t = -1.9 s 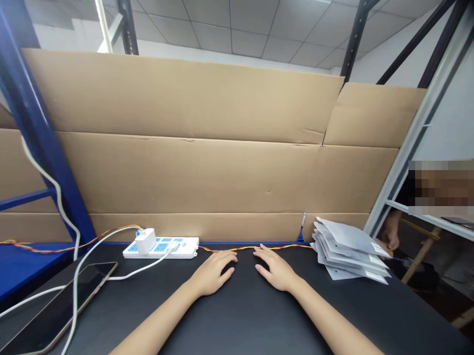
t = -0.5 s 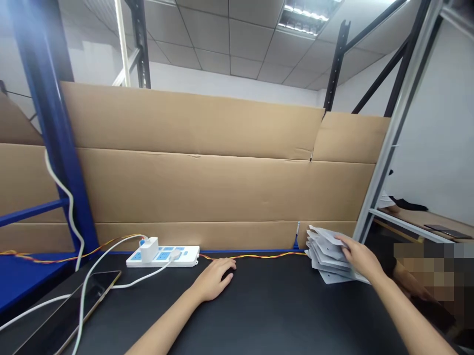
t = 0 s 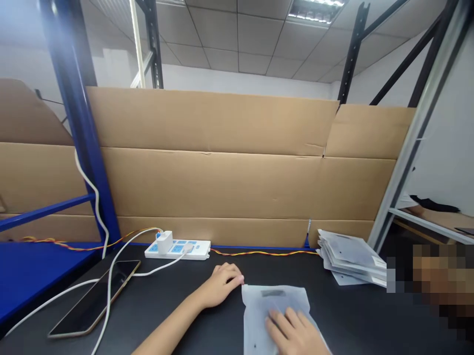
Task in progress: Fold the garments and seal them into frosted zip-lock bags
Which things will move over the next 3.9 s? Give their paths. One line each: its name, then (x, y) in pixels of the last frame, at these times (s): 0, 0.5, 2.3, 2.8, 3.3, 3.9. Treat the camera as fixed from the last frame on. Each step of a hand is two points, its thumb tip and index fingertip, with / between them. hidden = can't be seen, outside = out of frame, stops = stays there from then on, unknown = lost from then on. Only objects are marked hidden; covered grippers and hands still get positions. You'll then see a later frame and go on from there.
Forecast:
frosted zip-lock bag: (277, 320) (273, 325) (245, 326) (218, 311) (193, 305) (156, 295)
navy blue garment: hidden hidden (274, 292) (287, 278) (283, 280) (269, 296)
left hand: (243, 277)/(244, 288) (248, 292)/(247, 294) (239, 273)/(240, 279) (228, 274)/(231, 260) unknown
right hand: (277, 336)/(265, 319) (261, 293)/(257, 292) (275, 281)/(277, 283) (289, 266)/(290, 269) (292, 260)/(289, 270) (281, 290)/(282, 281)

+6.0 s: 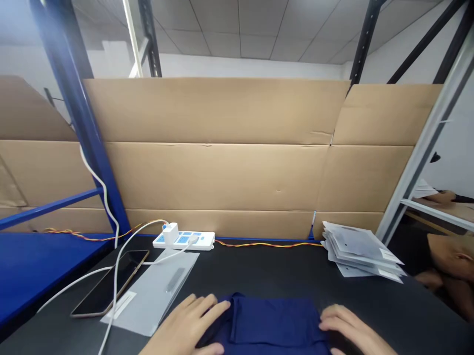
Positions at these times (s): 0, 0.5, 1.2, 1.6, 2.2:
navy blue garment: (273, 327) (258, 304) (262, 306) (260, 308) (257, 306)
left hand: (224, 350)/(235, 308) (236, 271)/(234, 272) (221, 279)/(221, 273) (224, 277)/(218, 277) (235, 259)/(232, 262)

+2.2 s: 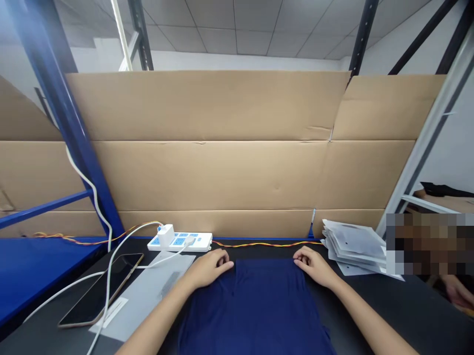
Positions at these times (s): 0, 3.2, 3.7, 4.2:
navy blue garment: (256, 310) hidden (319, 312) hidden

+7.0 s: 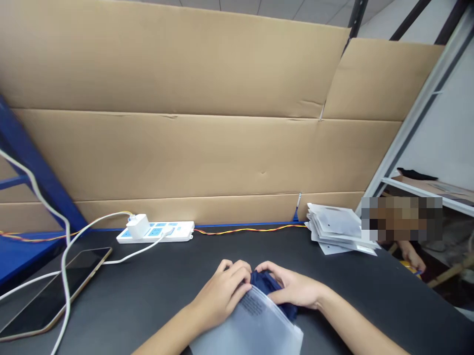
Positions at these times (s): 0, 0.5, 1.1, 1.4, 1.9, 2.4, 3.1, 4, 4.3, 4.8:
frosted zip-lock bag: (250, 328) (245, 322) (250, 330) (246, 328) (250, 330) (245, 339) (261, 297) (141, 285) (122, 286) (141, 268)
left hand: (248, 284)/(248, 290) (244, 276)/(246, 281) (241, 279)/(239, 287) (241, 278)/(240, 286) (233, 306)/(229, 310) (253, 293)/(252, 301) (225, 271)/(227, 274) (142, 303)/(180, 283) (153, 287)/(177, 278) (243, 282)/(252, 277)
right hand: (269, 304)/(260, 278) (264, 274)/(255, 291) (266, 274)/(258, 295) (266, 281)/(255, 285) (273, 286)/(269, 280) (253, 302)/(260, 311) (280, 249)/(286, 260) (290, 247)/(287, 249) (289, 250)/(288, 255) (283, 254)/(280, 259)

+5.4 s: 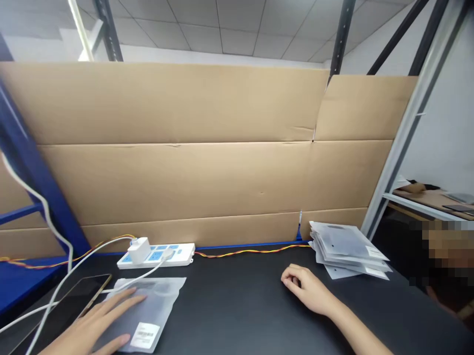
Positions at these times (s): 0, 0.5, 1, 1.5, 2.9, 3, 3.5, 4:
frosted zip-lock bag: (141, 311) (220, 275) (219, 267) stops
frosted zip-lock bag: (346, 243) (346, 243) (346, 243) (346, 243) outside outside outside outside
left hand: (125, 329)/(141, 298) (229, 285)/(231, 264) (239, 331)/(254, 317) (234, 333)/(250, 321) (239, 323)/(246, 318) (237, 318)/(245, 318) (241, 327)/(241, 330) (232, 315)/(231, 324)
right hand: (285, 279)/(285, 287) (293, 268)/(291, 274) (291, 275)/(288, 278) (289, 272)/(289, 278) outside (256, 323)/(254, 307) (238, 328)/(244, 337) (239, 325)/(252, 334)

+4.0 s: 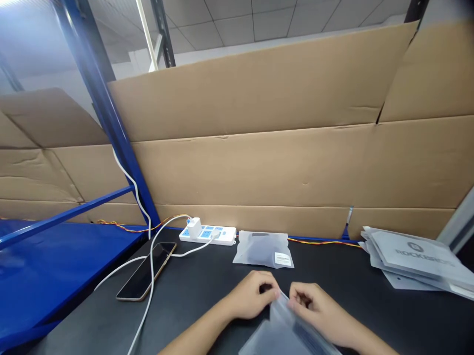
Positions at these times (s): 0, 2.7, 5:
frosted zip-lock bag: (285, 335) (194, 305) (194, 305)

